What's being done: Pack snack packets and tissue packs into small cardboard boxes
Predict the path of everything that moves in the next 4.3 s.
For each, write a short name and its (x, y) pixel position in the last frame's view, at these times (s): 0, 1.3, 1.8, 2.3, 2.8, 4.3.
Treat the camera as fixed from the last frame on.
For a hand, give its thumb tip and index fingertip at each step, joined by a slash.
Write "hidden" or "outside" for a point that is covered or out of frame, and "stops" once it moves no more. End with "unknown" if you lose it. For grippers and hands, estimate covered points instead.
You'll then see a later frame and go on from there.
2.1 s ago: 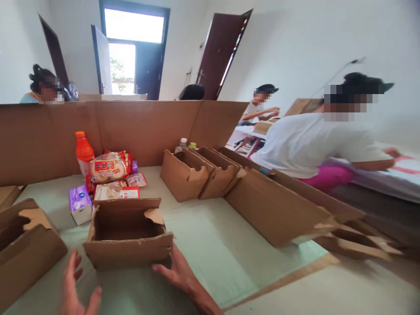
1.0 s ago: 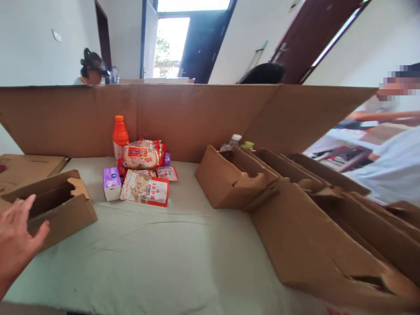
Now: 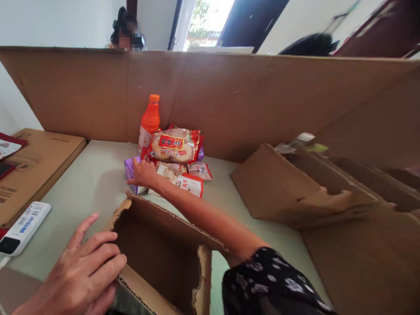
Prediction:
small brown cardboard box: (164, 258) (191, 272) (196, 267) (192, 252) (198, 255) (180, 254)
purple tissue pack: (135, 173) (159, 245) (168, 244) (195, 252) (195, 252) hidden
left hand: (109, 265)/(130, 268) (141, 278)/(156, 286) (148, 274)/(163, 278) (145, 247)/(153, 210) (157, 239)/(167, 217) (144, 299)/(160, 256)
right hand: (129, 180)/(134, 164) (173, 252)/(154, 224) (178, 259)/(162, 225) outside/(233, 270) (286, 307)/(246, 267) (210, 233)/(193, 225)

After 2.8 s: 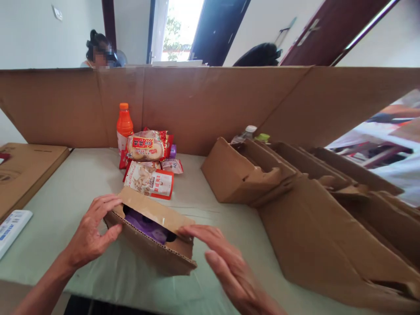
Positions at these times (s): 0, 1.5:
small brown cardboard box: (151, 232) (144, 238)
left hand: (118, 223)/(124, 203) (113, 279)/(121, 237)
right hand: (201, 254)/(180, 233) (165, 215)/(157, 212)

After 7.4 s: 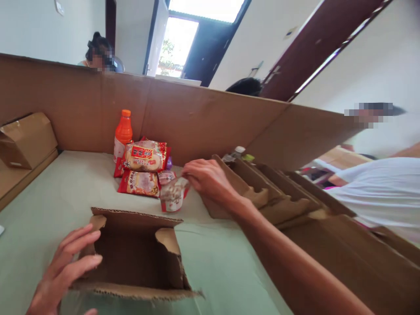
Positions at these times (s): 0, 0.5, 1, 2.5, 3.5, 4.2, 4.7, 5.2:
small cardboard box with torn flaps: (135, 256) (136, 269) (136, 269) (136, 269) (136, 269) (136, 269) (139, 272) (142, 265)
white and red snack pouch: (174, 194) (283, 223) hidden outside outside (190, 296) (155, 250) (133, 260)
right hand: (184, 175)/(180, 178) (392, 192)/(375, 194) unknown

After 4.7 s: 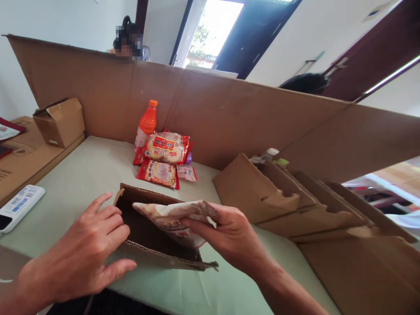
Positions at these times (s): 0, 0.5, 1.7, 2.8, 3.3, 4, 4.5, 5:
small cardboard box with torn flaps: (161, 232) (163, 227) (165, 229) (163, 239) (82, 168) hidden hidden hidden
small taped cardboard box: (249, 190) (249, 190) (249, 190) (249, 190) (249, 190) (249, 190) (249, 190) (251, 224)
white and red snack pouch: (176, 219) (149, 231) hidden hidden hidden hidden hidden hidden
left hand: (134, 254)/(127, 246) (122, 236)/(128, 247) (127, 225)/(131, 202) (125, 279)/(141, 241) (55, 188)/(57, 173) unknown
right hand: (181, 219)/(178, 223) (155, 224)/(149, 222) (206, 263)/(213, 199) (196, 243)/(183, 240) (162, 203)/(157, 199) (150, 218)/(146, 215) (247, 181)/(251, 168) (285, 239)/(276, 247)

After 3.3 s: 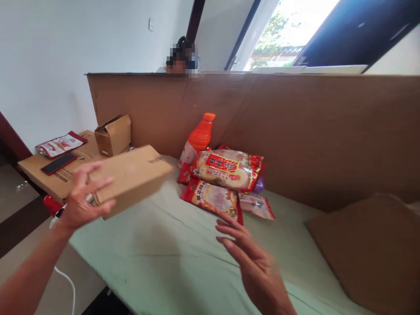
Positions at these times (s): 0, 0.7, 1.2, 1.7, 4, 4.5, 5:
small cardboard box with torn flaps: (131, 179) hidden hidden hidden (129, 149) stops
small taped cardboard box: (364, 249) (364, 249) (364, 249) outside (257, 270) (256, 265) (243, 256)
large red rice cracker bag: (228, 169) (228, 169) (228, 169) (228, 169) (270, 232) (218, 245) (264, 255)
right hand: (222, 239)/(214, 231) (200, 251)/(193, 244) outside outside (353, 260)/(329, 267) (258, 264)/(241, 261) (375, 269)/(312, 255)

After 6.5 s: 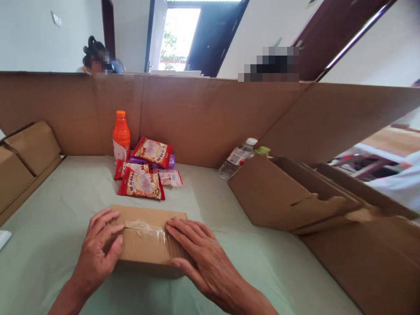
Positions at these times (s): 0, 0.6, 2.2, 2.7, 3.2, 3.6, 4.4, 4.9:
small taped cardboard box: (148, 239) (129, 246) hidden (57, 158) stops
open cardboard box with ragged edges: (279, 194) (279, 194) (342, 188) (239, 236) (188, 259) (150, 233) (165, 231) (164, 225)
small red snack packet: (141, 184) (141, 184) (141, 184) (141, 184) (141, 184) (141, 184) (141, 186) (152, 172)
left hand: (116, 237)/(123, 230) (109, 291)/(112, 264) unknown
right hand: (171, 259)/(162, 229) (152, 238)/(139, 223) (256, 174)/(260, 158) (267, 259)/(258, 259) (238, 269)/(216, 249) (193, 234)/(178, 240) (155, 192)/(152, 192) (160, 172)/(159, 174)

